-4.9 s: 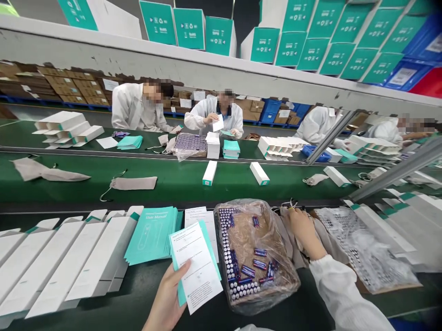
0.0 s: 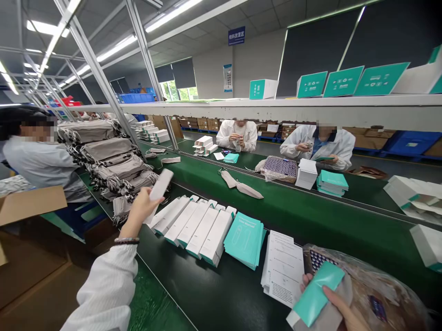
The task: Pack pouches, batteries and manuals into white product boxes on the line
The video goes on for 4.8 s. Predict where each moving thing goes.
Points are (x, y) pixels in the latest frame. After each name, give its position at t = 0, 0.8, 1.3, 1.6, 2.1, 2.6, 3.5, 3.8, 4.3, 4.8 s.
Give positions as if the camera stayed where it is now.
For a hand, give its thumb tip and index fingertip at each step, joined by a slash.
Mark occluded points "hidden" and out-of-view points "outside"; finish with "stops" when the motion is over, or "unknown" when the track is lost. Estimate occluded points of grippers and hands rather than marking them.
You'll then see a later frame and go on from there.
teal manual with white leaflet: (318, 293) (326, 260) (323, 269) (347, 294) (344, 317) outside outside outside outside outside
grey drawstring pouch: (331, 308) (341, 277) (339, 288) (366, 318) outside outside outside outside outside outside
white product box with teal end: (160, 188) (282, 296) outside (295, 315) (293, 325) (280, 330) outside outside outside outside
left hand: (166, 197)/(156, 191) (288, 319)/(292, 284) (312, 308)/(299, 271) outside/(296, 278) outside/(302, 330) outside outside/(297, 330) outside outside/(295, 330) outside
right hand: (324, 276)/(315, 277) (328, 256)/(328, 245) (327, 269)/(329, 256) (354, 291)/(351, 278) (341, 325)/(346, 300) outside/(337, 319) outside outside outside outside

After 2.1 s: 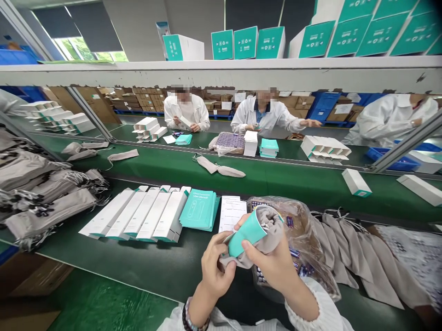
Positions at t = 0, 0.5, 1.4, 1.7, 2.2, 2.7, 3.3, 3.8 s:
teal manual with white leaflet: (247, 234) (240, 249) (227, 275) (224, 308) (226, 280) (235, 286) (229, 287) (225, 288)
grey drawstring pouch: (264, 237) (258, 253) (243, 276) (245, 296) (244, 270) (252, 282) (241, 286) (233, 289)
white product box with teal end: (227, 257) (216, 264) (225, 310) (230, 294) (228, 288) (234, 306) (229, 295) (231, 289)
left hand: (231, 259)/(231, 257) (231, 268)/(216, 272) (239, 311)/(231, 259) (246, 289)/(231, 260) (245, 288)/(229, 259) (248, 304)/(244, 271) (244, 304)/(236, 267) (243, 297)/(234, 263)
right hand: (243, 240)/(249, 224) (237, 261)/(239, 237) (224, 285)/(235, 258) (219, 313)/(235, 272) (226, 287)/(240, 263) (235, 296)/(247, 266) (226, 323)/(224, 303) (281, 235)/(275, 234)

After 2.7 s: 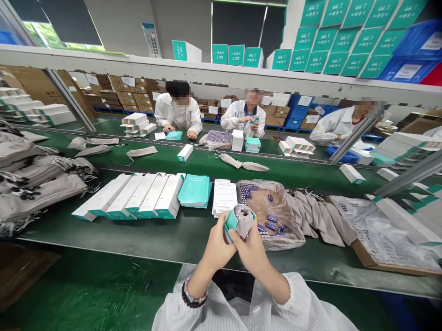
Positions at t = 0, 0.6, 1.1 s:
teal manual with white leaflet: (231, 225) (226, 229) (223, 233)
grey drawstring pouch: (243, 221) (235, 227) (229, 233)
right hand: (231, 230)/(239, 213) (226, 243)/(224, 233) (263, 195)/(258, 197)

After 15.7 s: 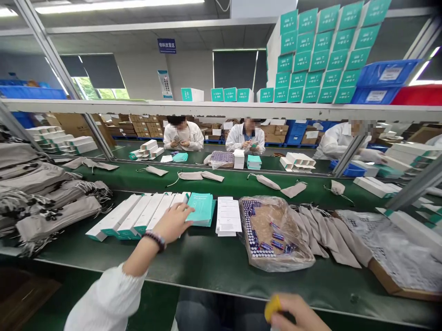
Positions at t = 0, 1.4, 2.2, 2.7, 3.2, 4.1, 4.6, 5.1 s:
teal user manual: (200, 206) (203, 246) (220, 234) hidden hidden (235, 256) (226, 233) (227, 228)
white printed leaflet: (229, 214) (222, 205) (223, 230) hidden hidden (232, 253) (225, 235) hidden
grey drawstring pouch: (212, 177) (212, 177) (212, 177) (234, 171) (232, 182) (244, 214) (228, 223) (226, 216)
left hand: (193, 220)/(197, 211) (201, 241)/(204, 248) (221, 229)/(224, 228) unknown
right hand: (267, 306)/(269, 319) (224, 228)/(227, 228) (226, 263)/(224, 265) (234, 176)/(235, 172) (241, 191)/(239, 187) (251, 222)/(248, 218) (229, 231)/(234, 220) (222, 238)/(224, 223)

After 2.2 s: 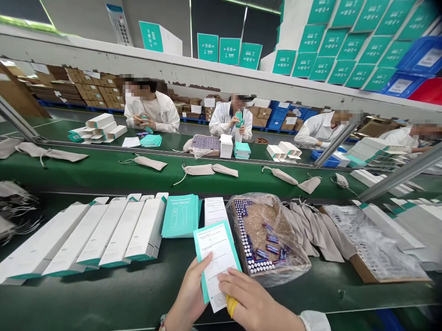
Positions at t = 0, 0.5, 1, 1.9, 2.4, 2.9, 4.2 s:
teal user manual: (213, 257) hidden hidden (238, 298) (221, 260) (224, 256) (257, 221)
white printed leaflet: (220, 264) hidden hidden (239, 308) (224, 273) hidden (220, 256)
grey drawstring pouch: (225, 170) (225, 168) (232, 197) (257, 254) (229, 259) (231, 256) (269, 225)
white product box with teal end: (50, 239) (50, 239) (50, 239) (50, 239) (50, 239) (50, 239) (207, 266)
right hand: (227, 311)/(223, 310) (223, 172)/(225, 167) (239, 201)/(235, 192) (260, 253)/(249, 238) (226, 258)/(231, 240) (219, 274)/(217, 243) (262, 218)/(256, 204)

